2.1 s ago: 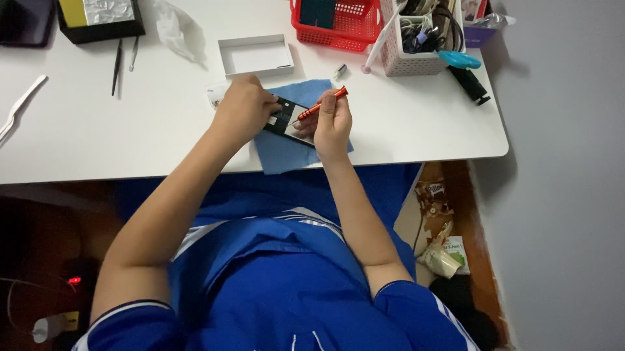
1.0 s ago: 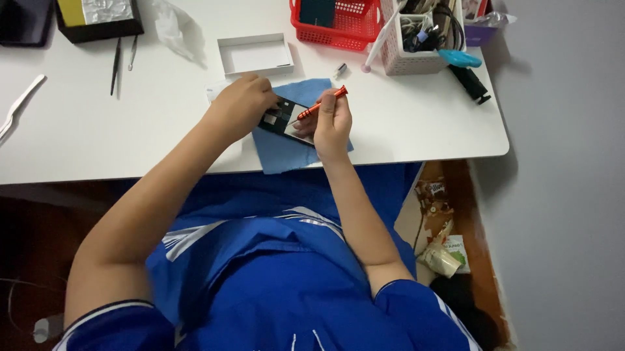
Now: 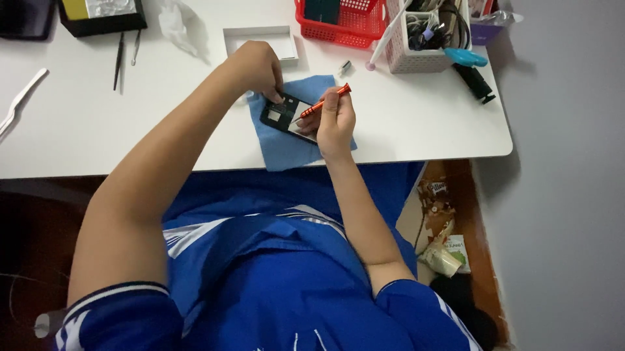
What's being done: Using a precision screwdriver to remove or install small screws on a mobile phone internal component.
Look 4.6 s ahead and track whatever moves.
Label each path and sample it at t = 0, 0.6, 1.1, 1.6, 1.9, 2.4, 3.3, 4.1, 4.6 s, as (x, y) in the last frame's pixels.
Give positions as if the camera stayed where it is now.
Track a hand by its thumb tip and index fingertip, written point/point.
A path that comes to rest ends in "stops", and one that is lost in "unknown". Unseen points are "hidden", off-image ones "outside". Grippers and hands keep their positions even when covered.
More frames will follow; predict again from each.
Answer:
left hand: (280, 104)/(280, 91) (271, 97)/(276, 96) (275, 112)/(274, 109) (280, 113)/(277, 104) (283, 109)/(276, 96) (283, 95)/(279, 91) (280, 89)/(278, 87) (271, 103)/(275, 98) (273, 101)/(275, 103)

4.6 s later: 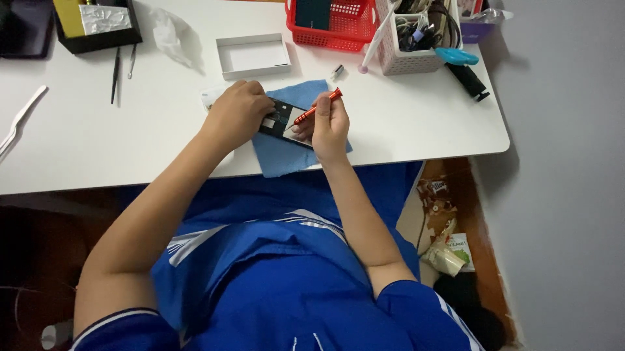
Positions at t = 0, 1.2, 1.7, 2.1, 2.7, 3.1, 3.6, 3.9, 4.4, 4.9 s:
red precision screwdriver: (316, 107) (298, 80) (289, 84) (286, 84) (285, 86) (284, 86) (278, 83) (271, 82) (281, 79) (277, 84)
left hand: (268, 107)/(270, 109) (283, 151)/(275, 133) (278, 152)/(275, 135) (278, 152)/(275, 134) (277, 152)/(275, 134) (276, 153)/(275, 135) (277, 152)/(275, 135) (279, 151)/(274, 133) (259, 133)/(253, 116) (264, 129)/(264, 127)
right hand: (327, 98)/(314, 106) (300, 67)/(296, 77) (291, 71)/(287, 82) (288, 73)/(285, 84) (281, 76)/(281, 85) (280, 78)/(280, 85) (264, 79)/(271, 77) (258, 79)/(260, 52) (273, 68)/(281, 42) (272, 71)/(278, 48)

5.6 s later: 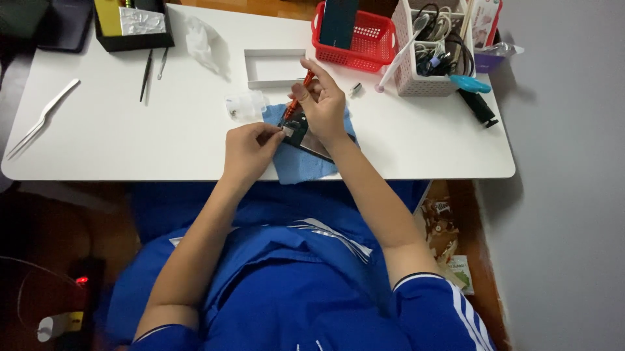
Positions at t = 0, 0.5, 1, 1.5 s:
red precision screwdriver: (298, 96) (288, 107) (300, 95) (298, 94)
left hand: (284, 134)/(283, 133) (277, 136)/(277, 134) (288, 143)/(272, 121) (286, 140)/(275, 139)
right hand: (295, 84)/(303, 60) (281, 98)/(285, 72) (295, 88)/(302, 63) (291, 88)/(295, 69)

